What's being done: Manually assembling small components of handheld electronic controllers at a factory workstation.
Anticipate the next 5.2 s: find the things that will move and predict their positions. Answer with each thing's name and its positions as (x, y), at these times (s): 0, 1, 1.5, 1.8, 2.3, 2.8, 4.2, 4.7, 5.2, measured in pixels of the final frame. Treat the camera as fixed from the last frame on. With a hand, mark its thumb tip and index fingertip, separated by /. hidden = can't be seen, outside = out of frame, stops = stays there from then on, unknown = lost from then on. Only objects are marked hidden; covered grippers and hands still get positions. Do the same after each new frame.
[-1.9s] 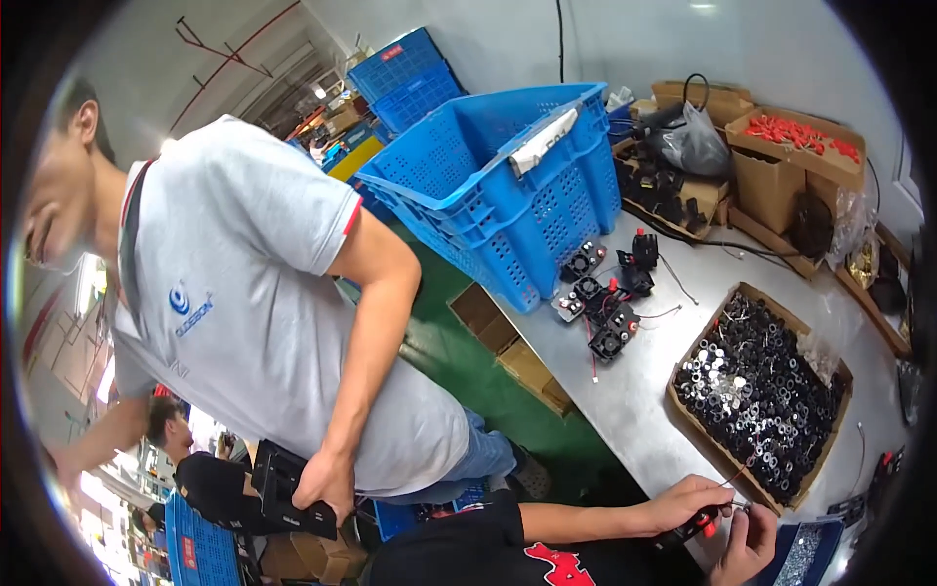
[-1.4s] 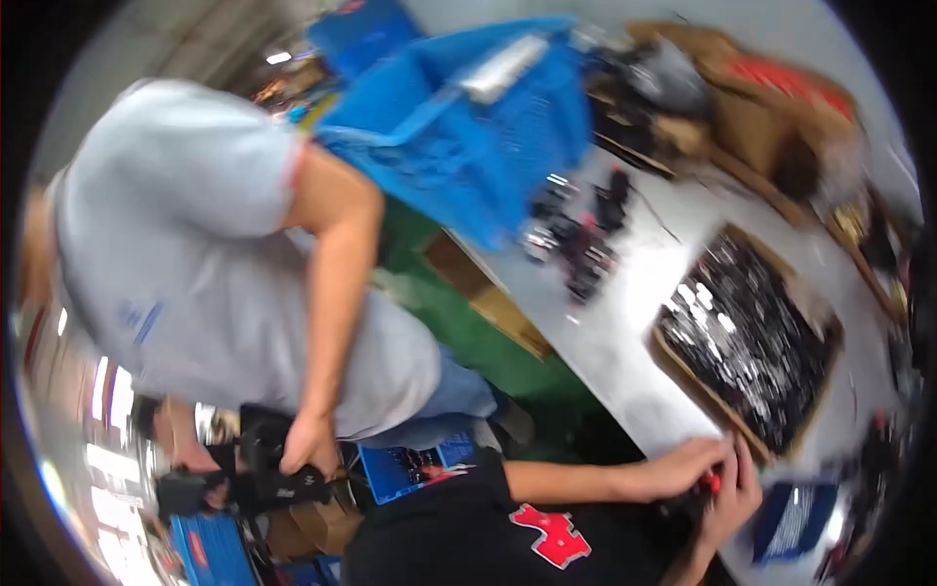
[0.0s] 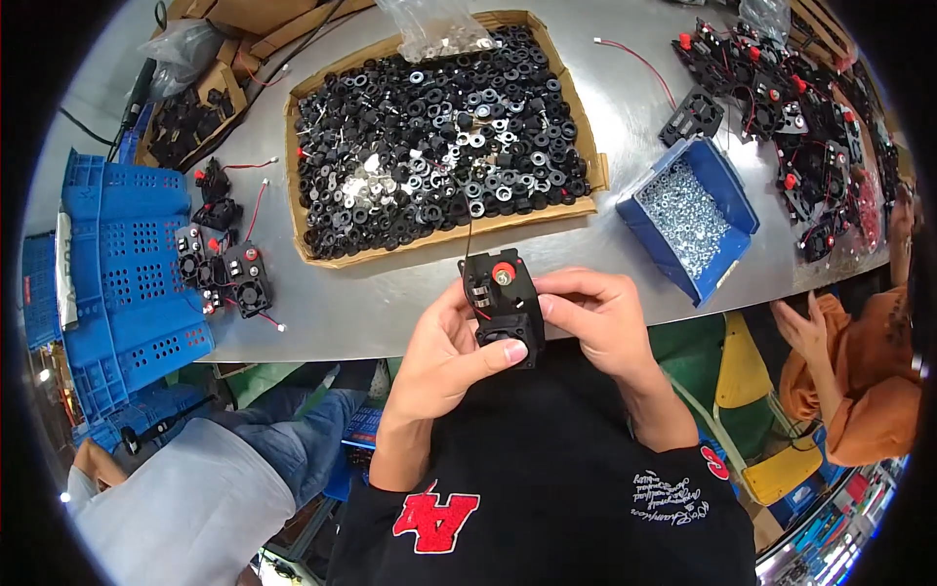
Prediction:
black fan panel with red terminal: (504, 305) (481, 291) (426, 309) (412, 295) (415, 292) (424, 287) (468, 294) (397, 304) (370, 315)
left hand: (525, 348)/(512, 269) (501, 324)/(481, 263) (432, 335)/(432, 271) (425, 324)/(413, 262) (431, 321)/(412, 266) (438, 314)/(421, 265) (478, 322)/(465, 273) (405, 326)/(391, 282) (383, 336)/(371, 295)
right hand: (543, 303)/(531, 284) (548, 291)/(529, 258) (536, 147)/(524, 129) (548, 137)/(552, 129) (544, 160)/(539, 138) (553, 154)/(551, 135) (534, 309)/(526, 286) (414, 191)/(418, 186) (398, 179)/(399, 168)

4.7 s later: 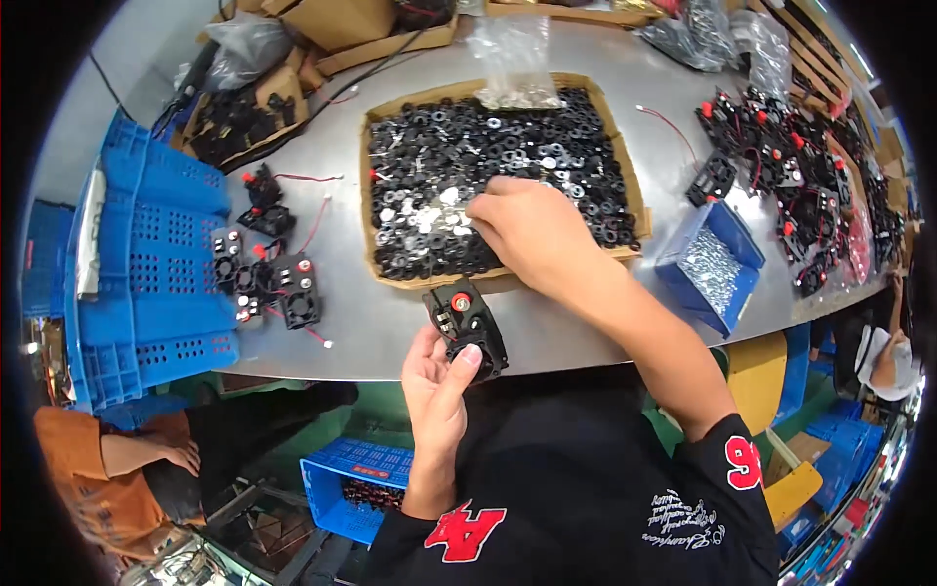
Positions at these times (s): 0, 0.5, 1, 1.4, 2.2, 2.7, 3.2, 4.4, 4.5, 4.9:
black fan panel with red terminal: (467, 328) (438, 337) (517, 326) (527, 329) (519, 321) (588, 304) (614, 304) (583, 318) (583, 317) (578, 313)
small silver washer: hidden (468, 219) (534, 328) (538, 327) (530, 319) (580, 314) (625, 309) hidden hidden hidden
left hand: (477, 348)/(460, 308) (453, 357)/(437, 319) (534, 350)/(507, 306) (538, 352)/(518, 308) (534, 344)/(513, 301) (607, 340)/(583, 293) (624, 330)/(605, 286) (594, 333)/(572, 288) (594, 332)/(571, 287) (594, 329)/(561, 287)
right hand: (492, 226)/(494, 222) (482, 212)/(481, 203) (547, 329)/(543, 316) (716, 262)/(717, 246) (713, 250)/(706, 248) (665, 319)/(658, 304) (660, 325)/(655, 310) (611, 318)/(611, 303) stops

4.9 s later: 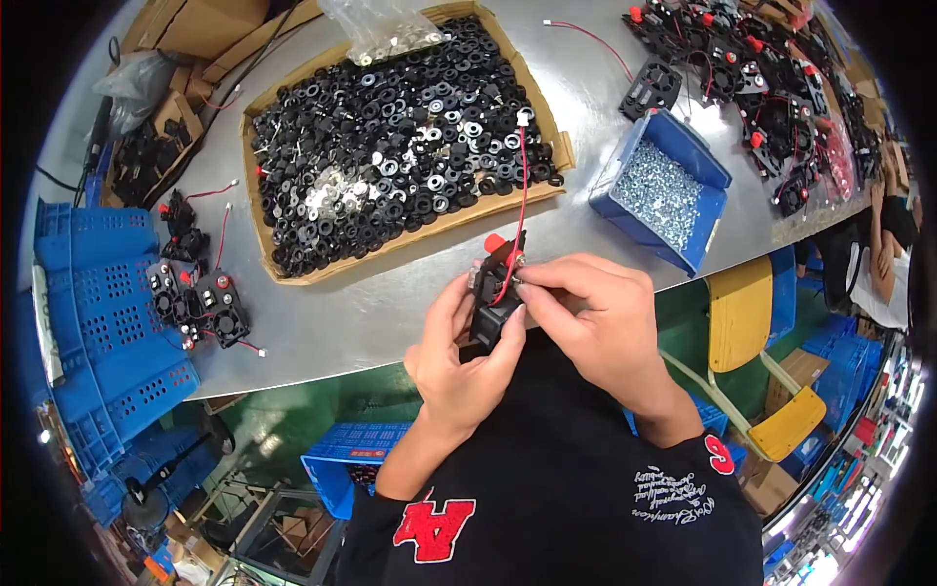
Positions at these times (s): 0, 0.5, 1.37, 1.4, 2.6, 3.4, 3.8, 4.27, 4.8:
black fan panel with red terminal: (495, 293) (496, 282) (496, 277) (496, 278) (486, 275) (478, 288) (478, 283) (501, 269) (480, 266)
left hand: (520, 309)/(467, 267) (517, 306)/(462, 266) (516, 299)/(464, 263) (515, 298)/(464, 262) (507, 297)/(446, 258) (501, 299)/(438, 265) (463, 300)/(473, 252) (488, 298)/(476, 245) (475, 300)/(451, 246)
right hand: (539, 290)/(533, 270) (536, 285)/(533, 266) (535, 281)/(539, 270) (534, 280)/(538, 271) (510, 283)/(525, 264) (502, 308)/(516, 274) (539, 298)/(541, 264) (532, 304)/(528, 268) (543, 282)/(537, 262)

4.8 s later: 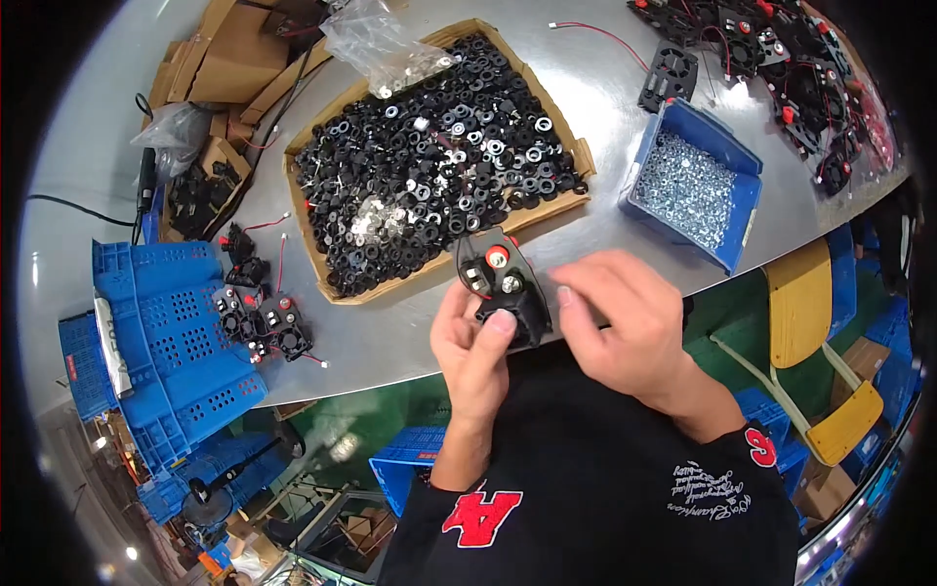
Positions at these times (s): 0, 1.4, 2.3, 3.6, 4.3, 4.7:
black fan panel with red terminal: (502, 286) (239, 318) stops
black fan panel with red terminal: (833, 171) (794, 121) (445, 371) (441, 333) (438, 341) (500, 322)
left hand: (510, 314)/(490, 260) (235, 328)/(223, 338) (495, 356)/(433, 307) (406, 300)/(481, 294) (405, 313)/(459, 307) (444, 284)/(514, 282)
right hand: (576, 293)/(565, 274) (806, 139)/(812, 120) (496, 212)/(499, 202) (521, 158)/(516, 123) (605, 260)/(611, 222) (866, 237)/(859, 234)

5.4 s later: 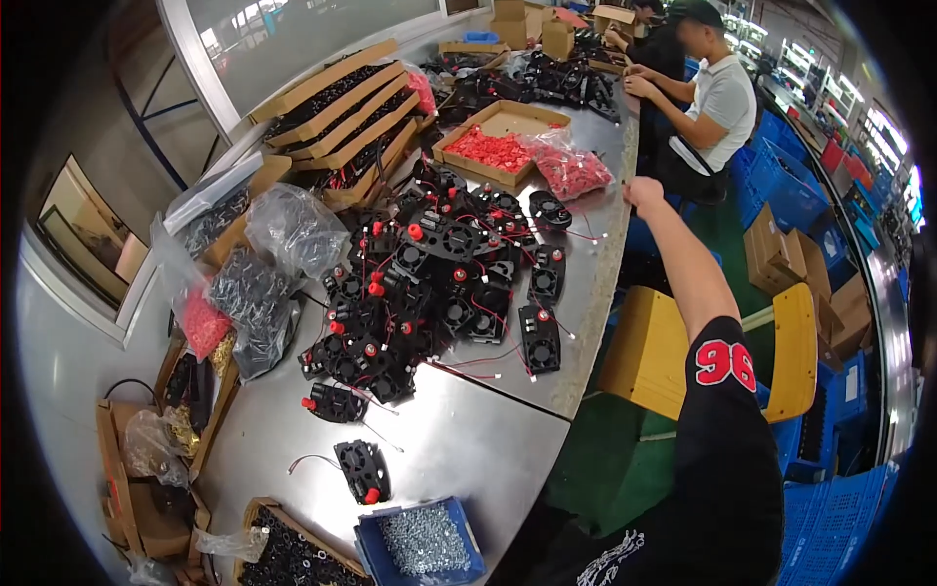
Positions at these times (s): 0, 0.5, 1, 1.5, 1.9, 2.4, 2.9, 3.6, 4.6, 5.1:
black terminal post with metal screw: hidden hidden hidden hidden hidden hidden hidden (261, 581) outside outside
right hand: (621, 193)/(625, 195) (635, 193)/(634, 190) (647, 428)/(648, 405) (333, 551)/(315, 540) (326, 553)/(309, 544) (324, 568)/(294, 546) outside/(277, 562) outside/(259, 575) outside outside/(385, 585)

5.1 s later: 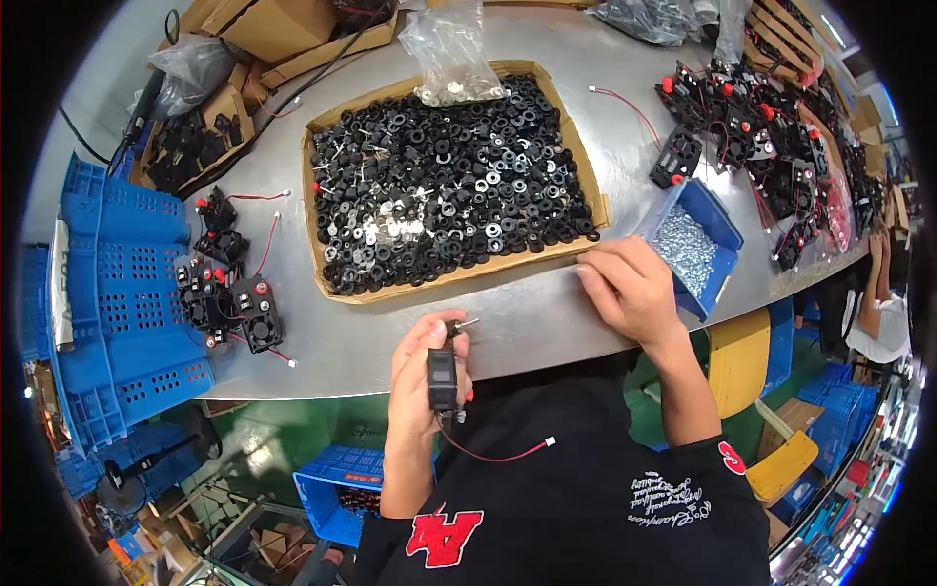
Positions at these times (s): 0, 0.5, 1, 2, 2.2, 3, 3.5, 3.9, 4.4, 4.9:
black fan panel with red terminal: (445, 384) (459, 384) (481, 386) (463, 329) (461, 331) (503, 324) (514, 319) (521, 315) (495, 345) (463, 322)
black terminal post with metal screw: (457, 327) (476, 320) (496, 320) (575, 285) (539, 334) hidden hidden hidden hidden hidden
left hand: (437, 321)/(465, 314) (459, 323)/(478, 306) (477, 319)/(491, 314) (459, 311)/(487, 280) (442, 323)/(490, 279) (474, 306)/(506, 278) (498, 300)/(506, 279) (505, 329)/(510, 304) (499, 375)/(496, 336) (463, 340)/(468, 321)
right hand: (588, 263)/(590, 254) (529, 197)/(526, 182) (530, 319)/(524, 293) (580, 285)/(561, 255) (543, 345)/(537, 318) (536, 330)/(524, 312) (561, 368)/(533, 318) (543, 333)/(531, 316) (521, 352)/(516, 300) (551, 216)/(549, 209)

